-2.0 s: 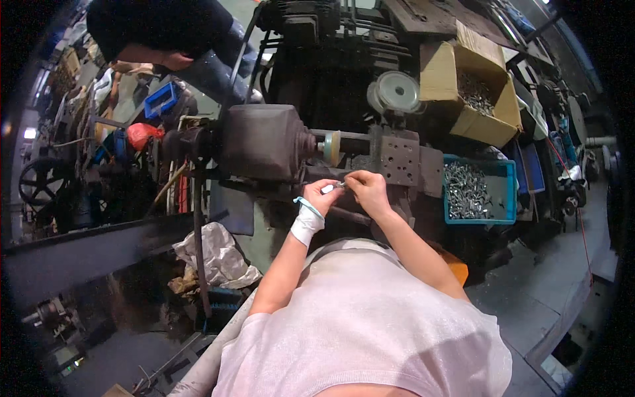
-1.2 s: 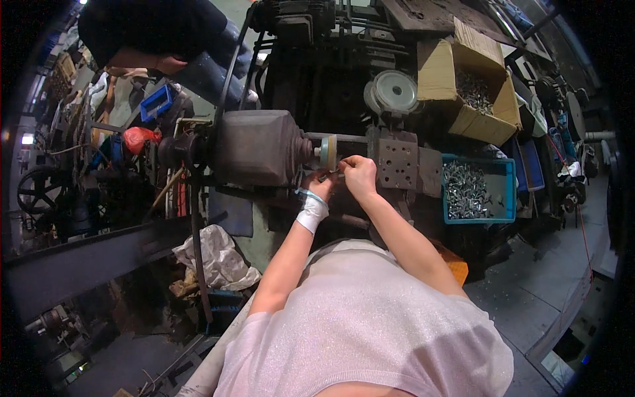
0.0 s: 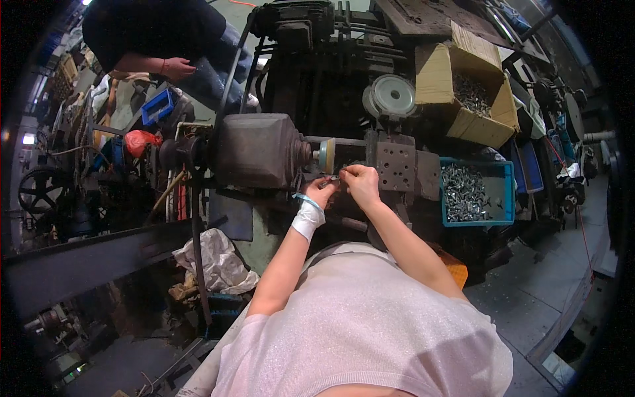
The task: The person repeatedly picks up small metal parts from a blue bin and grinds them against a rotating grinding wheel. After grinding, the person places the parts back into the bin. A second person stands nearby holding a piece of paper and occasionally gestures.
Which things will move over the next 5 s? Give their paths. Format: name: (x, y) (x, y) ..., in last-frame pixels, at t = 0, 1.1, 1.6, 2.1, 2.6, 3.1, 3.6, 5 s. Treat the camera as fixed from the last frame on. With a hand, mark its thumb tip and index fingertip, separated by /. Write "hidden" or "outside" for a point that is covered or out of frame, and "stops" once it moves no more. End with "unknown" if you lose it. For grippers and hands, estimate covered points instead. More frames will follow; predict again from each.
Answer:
small shiny metal part: (334, 179) (353, 184) hidden hidden hidden hidden hidden hidden
small shiny metal part: hidden hidden hidden (333, 188) (335, 171) (335, 172) (337, 180) (332, 174)
left hand: (337, 181)/(337, 182) (329, 190)/(335, 186) (323, 190)/(333, 181) (336, 194)/(336, 189) (335, 177)/(336, 181) (333, 176)/(335, 176) (332, 182)/(336, 186) (331, 174)/(332, 178)
right hand: (343, 172)/(343, 171) (359, 172)/(357, 175) (334, 200)/(334, 200) (342, 187)/(340, 183) (342, 171)/(344, 167) (340, 167)/(342, 165) (347, 179)/(347, 176) (341, 169)/(342, 166)

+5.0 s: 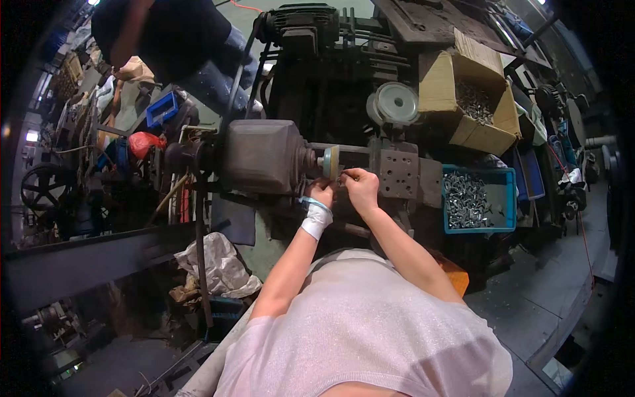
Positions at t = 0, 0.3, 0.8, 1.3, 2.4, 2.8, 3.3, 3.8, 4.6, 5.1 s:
small shiny metal part: (335, 181) (347, 187) hidden hidden hidden hidden hidden hidden hidden hidden
small shiny metal part: hidden hidden hidden (344, 199) (336, 180) (337, 184) (340, 186) (335, 181) (353, 193) hidden
left hand: (334, 181)/(335, 184) (337, 196)/(341, 194) (335, 199)/(338, 189) (343, 202)/(346, 197) (338, 181)/(341, 183) (339, 186)/(342, 188) (338, 190)/(340, 192) (338, 184)/(337, 183) (336, 197)/(338, 198) (330, 209)/(335, 207)
right hand: (344, 176)/(346, 173) (357, 183)/(354, 182) (346, 206)/(346, 205) (349, 193)/(349, 191) (345, 174)/(347, 172) (346, 179)/(347, 177) (348, 186)/(349, 184) (346, 175)/(347, 172) (362, 187)/(358, 187) (459, 127)/(458, 129)

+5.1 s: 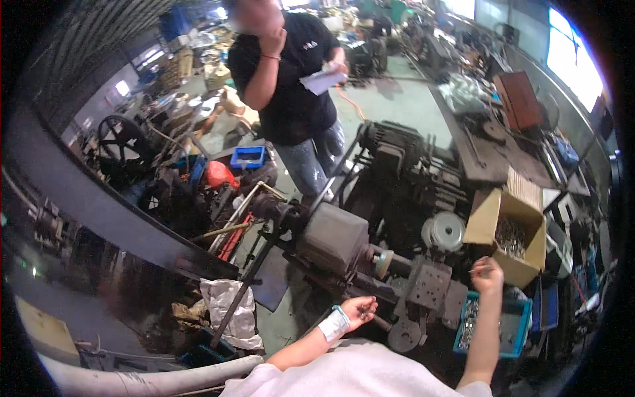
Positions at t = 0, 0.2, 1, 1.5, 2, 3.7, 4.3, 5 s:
left hand: (367, 301)/(371, 300) (370, 305)/(375, 300) (387, 301)/(389, 296) (383, 292)/(385, 291) (380, 281)/(380, 281) (380, 284)/(380, 283) (377, 287)/(379, 288) (370, 289)/(372, 287)
right hand: (489, 256)/(488, 258) (537, 220)/(530, 224) (392, 303)/(390, 301) (390, 288)/(389, 287) (390, 276)/(391, 275) (388, 278)/(389, 275) (389, 282)/(389, 281) (383, 296)/(385, 294)

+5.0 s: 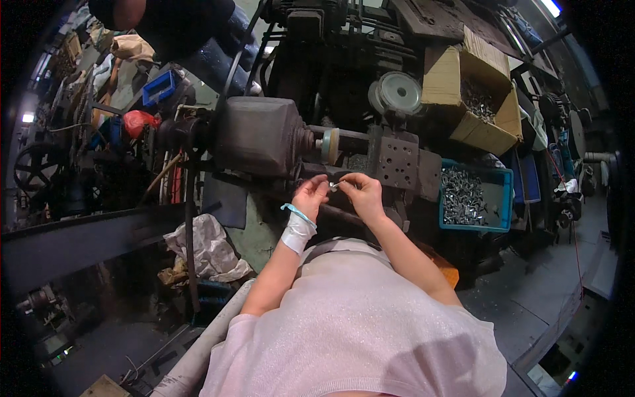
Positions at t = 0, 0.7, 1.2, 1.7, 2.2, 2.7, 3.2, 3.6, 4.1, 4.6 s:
small shiny metal part: (333, 186) (335, 164) (334, 167) (338, 175) (335, 165) (334, 168) (346, 185) (383, 179) hidden hidden
left hand: (324, 182)/(326, 177) (332, 166)/(334, 168) (332, 168)/(334, 167) (333, 176)/(337, 180) (334, 167)/(336, 166) (336, 172)/(337, 169) (345, 190)/(343, 182) (341, 193)/(343, 189) (330, 200)/(333, 199) (328, 205)/(330, 206)
right hand: (342, 186)/(344, 182) (342, 161)/(343, 158) (342, 162)/(343, 158) (345, 173)/(344, 168) (344, 161)/(344, 157) (343, 164)/(343, 161) (356, 187)/(356, 179) (392, 168)/(386, 170) (496, 151)/(503, 155) (463, 201)/(478, 207)

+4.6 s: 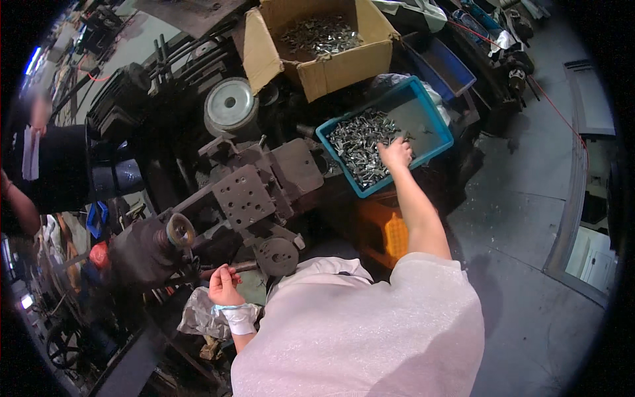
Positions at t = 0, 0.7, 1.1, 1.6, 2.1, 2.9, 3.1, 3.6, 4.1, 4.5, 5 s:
handful of small metal parts: hidden hidden (388, 150) (380, 145) (384, 142) (334, 184) (239, 265) (211, 298) (237, 283) (211, 295) (223, 293)
left hand: (221, 269)/(225, 266) (220, 268)/(223, 265) (222, 267)/(225, 264) (223, 272)/(226, 269) (219, 277)/(222, 274) (238, 245)/(252, 238) (215, 238)/(245, 230) (196, 266)/(205, 264) (222, 264)/(232, 271) (203, 279)/(205, 287) (208, 281)/(215, 282)
right hand: (381, 146)/(403, 139) (376, 148)/(401, 139) (368, 151)/(388, 142) (376, 147)/(380, 139) (390, 133)/(382, 132) (335, 149)/(329, 167) (216, 268)/(227, 261) (199, 312)/(192, 305) (206, 306)/(204, 301) (200, 309)/(200, 301) (213, 297)/(196, 298)

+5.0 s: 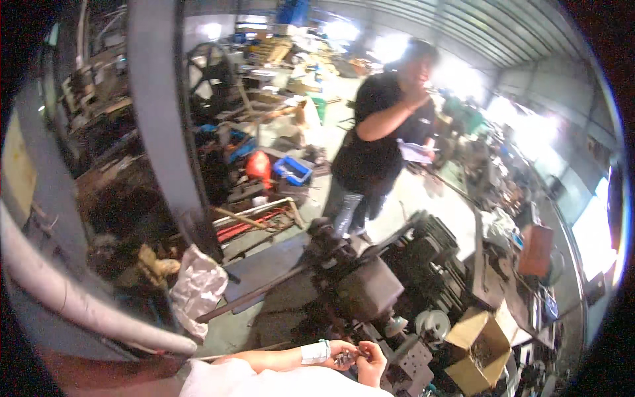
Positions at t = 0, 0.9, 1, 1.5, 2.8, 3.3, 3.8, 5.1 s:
handful of small metal parts: (343, 359) (328, 357) (329, 358) (343, 370) (338, 356) (337, 355) (329, 354) (367, 346)
small shiny metal part: hidden hidden hidden hidden (354, 352) (354, 353) (351, 354) (378, 349)
left hand: (357, 348)/(356, 353) (344, 353)/(348, 353) (345, 353)/(349, 354) (360, 367)/(358, 369) (353, 349)/(356, 354) (351, 352)/(353, 351) (351, 347)/(349, 352) (377, 352)/(377, 351)
right hand: (360, 357)/(362, 345) (344, 355)/(347, 348) (344, 354)/(349, 348) (361, 367)/(367, 362) (357, 355)/(360, 353) (356, 354)/(359, 352) (357, 354)/(359, 353) (385, 348)/(384, 347)

